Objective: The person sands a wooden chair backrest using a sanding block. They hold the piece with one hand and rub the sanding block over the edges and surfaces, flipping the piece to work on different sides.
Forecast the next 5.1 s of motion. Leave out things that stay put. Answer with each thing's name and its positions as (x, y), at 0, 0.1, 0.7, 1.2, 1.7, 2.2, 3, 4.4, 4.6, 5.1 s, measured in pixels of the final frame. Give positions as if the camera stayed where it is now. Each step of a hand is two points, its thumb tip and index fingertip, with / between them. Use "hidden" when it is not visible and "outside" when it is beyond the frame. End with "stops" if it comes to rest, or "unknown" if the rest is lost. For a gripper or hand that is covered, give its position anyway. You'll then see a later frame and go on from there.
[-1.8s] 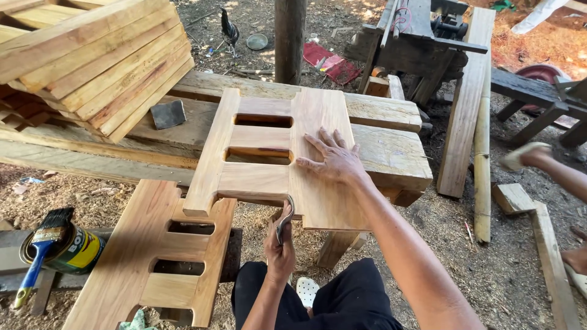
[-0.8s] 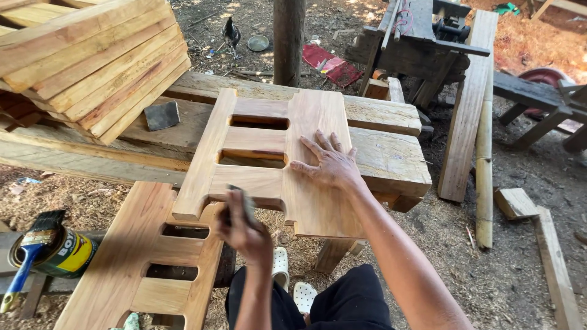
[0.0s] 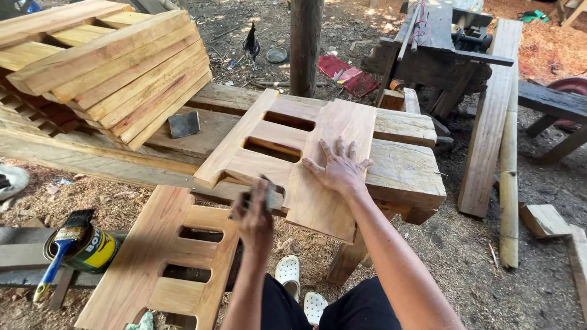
slotted wooden chair backrest: (301, 160) (301, 161) (299, 160) (297, 159) (296, 157) (297, 159) (284, 147) (227, 100) (217, 115) (245, 101)
dark gray sanding block: (263, 195) (225, 185) (272, 197) (268, 191) (228, 174) (199, 191) (210, 206) (148, 174) (148, 174) (148, 187)
left hand: (262, 195)/(265, 183) (233, 186)/(228, 172) (266, 210)/(271, 187) (261, 197)/(265, 181) (246, 181)/(242, 167) (211, 193)/(202, 177) (217, 212)/(211, 191) (153, 179)/(152, 156) (152, 181)/(149, 157) (161, 197)/(153, 173)
right hand: (302, 161)/(321, 140) (303, 161)/(322, 140) (301, 161)/(320, 140) (302, 159)/(319, 140) (300, 160)/(318, 140) (300, 165)/(315, 143) (326, 185)/(310, 167) (208, 101)/(223, 73) (211, 123)/(236, 81) (206, 105)/(221, 47)

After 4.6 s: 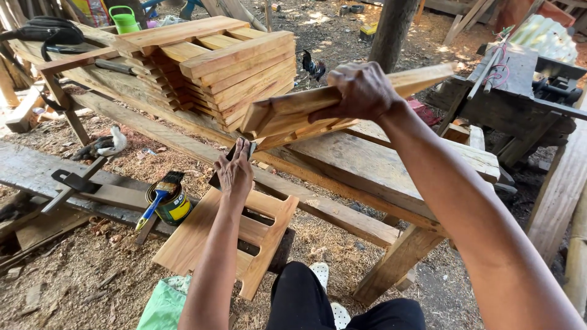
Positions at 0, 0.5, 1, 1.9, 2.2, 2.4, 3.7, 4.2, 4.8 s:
slotted wooden chair backrest: (316, 115) (344, 106) (332, 97) (331, 94) (330, 93) (332, 94) (327, 96) (331, 94) (332, 93)
dark gray sanding block: (240, 154) (240, 164) (250, 155) (261, 149) (258, 144) (260, 145) (261, 142) stops
left hand: (243, 160)/(244, 141) (248, 174)/(246, 154) (251, 160)/(257, 146) (263, 141)/(259, 140) (258, 137)/(256, 144) (262, 142)/(256, 144) (261, 141)/(258, 142) (266, 146)/(263, 145) (266, 141)/(263, 144)
right hand: (312, 120)/(337, 90) (316, 104)/(333, 62) (293, 62)/(323, 53) (292, 59)/(317, 45) (306, 43)/(316, 43) (293, 55)/(318, 43) (297, 50)/(323, 56) (330, 41)/(325, 56) (316, 35)/(327, 53)

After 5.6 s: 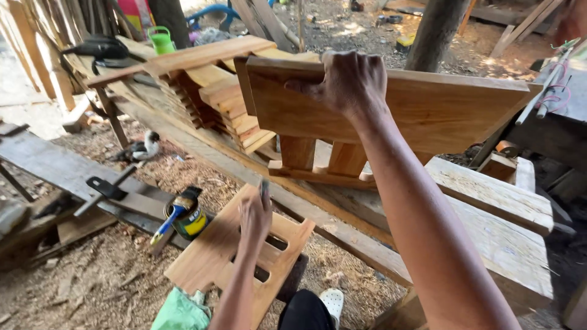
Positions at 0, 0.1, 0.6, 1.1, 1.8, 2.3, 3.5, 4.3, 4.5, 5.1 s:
slotted wooden chair backrest: (344, 126) (342, 129) (341, 128) (347, 128) (348, 128) (349, 128) (349, 130) (352, 130) (358, 131) (361, 140)
dark gray sanding block: (264, 192) (267, 169) (277, 164) (279, 178) (266, 174) (275, 173) (266, 176) (276, 178) (274, 176) (280, 210)
left hand: (267, 191)/(264, 184) (272, 167)/(272, 166) (278, 163)/(286, 178) (279, 169)/(284, 184) (268, 171)/(268, 186) (273, 159)/(277, 177) (267, 163)/(272, 182) (271, 159)/(279, 171) (268, 159)/(276, 171) (268, 196)/(282, 190)
right hand: (299, 90)/(336, 81) (289, 94)/(337, 85) (300, 81)/(334, 84) (336, 66)/(339, 79) (296, 102)/(335, 83) (294, 101)/(335, 85) (297, 94)/(337, 84) (309, 89)/(337, 77) (314, 98)/(346, 75) (367, 126)/(416, 104)

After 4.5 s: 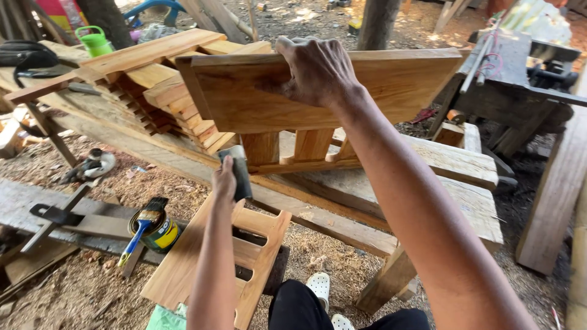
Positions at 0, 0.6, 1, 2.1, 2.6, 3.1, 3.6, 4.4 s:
slotted wooden chair backrest: (314, 115) (318, 123) (320, 112) (324, 110) (323, 111) (320, 108) (320, 111) (322, 106)
dark gray sanding block: (238, 172) (248, 206) (288, 160) (286, 173) (287, 172) (284, 167) (282, 173) (281, 164)
left hand: (229, 156)/(239, 167) (232, 194)/(247, 186) (293, 161)/(284, 149) (290, 162)/(289, 172) (290, 159)/(285, 154) (288, 154)/(287, 162) (285, 166)/(282, 174) (284, 165)/(280, 171)
right hand: (264, 85)/(294, 58) (321, 108)/(366, 82) (314, 90)/(358, 72) (312, 82)/(357, 69) (311, 85)/(355, 72) (309, 80)/(354, 68) (308, 79)/(354, 67) (307, 76)/(355, 64)

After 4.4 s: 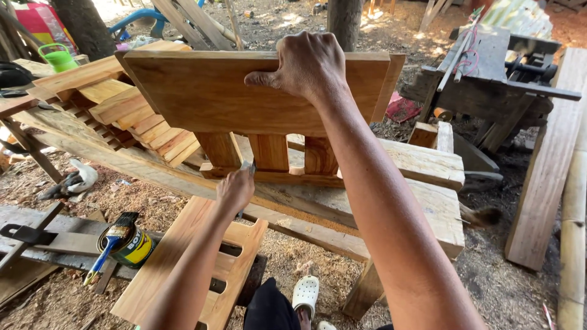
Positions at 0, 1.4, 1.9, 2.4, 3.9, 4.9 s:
dark gray sanding block: (248, 174) (248, 157) (248, 164) (246, 170) (244, 188) (249, 165)
left hand: (249, 175)/(247, 181) (251, 163)/(248, 166) (249, 165)/(250, 163) (250, 173)/(248, 171) (242, 197)/(245, 177) (254, 181)/(251, 158)

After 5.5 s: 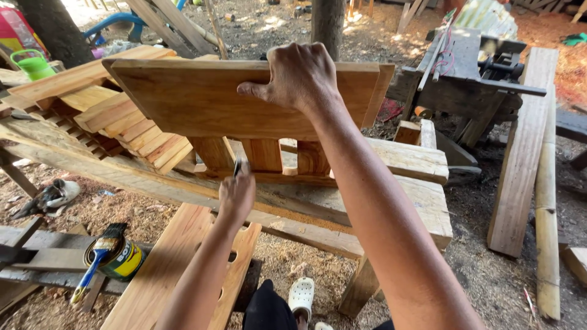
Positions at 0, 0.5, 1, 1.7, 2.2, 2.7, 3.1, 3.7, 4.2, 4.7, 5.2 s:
dark gray sanding block: (239, 169) (238, 177) (238, 177) (240, 178) (241, 184) (241, 182) (229, 202) (240, 187) (203, 53) (268, 40) (262, 33)
left hand: (244, 181)/(241, 159) (237, 192)/(236, 169) (235, 191)/(236, 168) (239, 188)/(242, 182) (240, 195)/(241, 172) (234, 196)/(244, 174) (233, 206)/(236, 193) (246, 186)/(245, 176) (195, 5)/(198, 14) (249, 9)/(252, 20) (214, 75)/(187, 72)
right hand: (240, 96)/(286, 85) (240, 97)/(285, 85) (240, 98)/(285, 85) (240, 97)/(286, 85) (241, 98)/(286, 85) (242, 96)/(286, 85) (240, 96)/(286, 84) (241, 95)/(287, 84) (250, 94)/(296, 81) (243, 85)/(258, 23) (266, 63)/(269, 58)

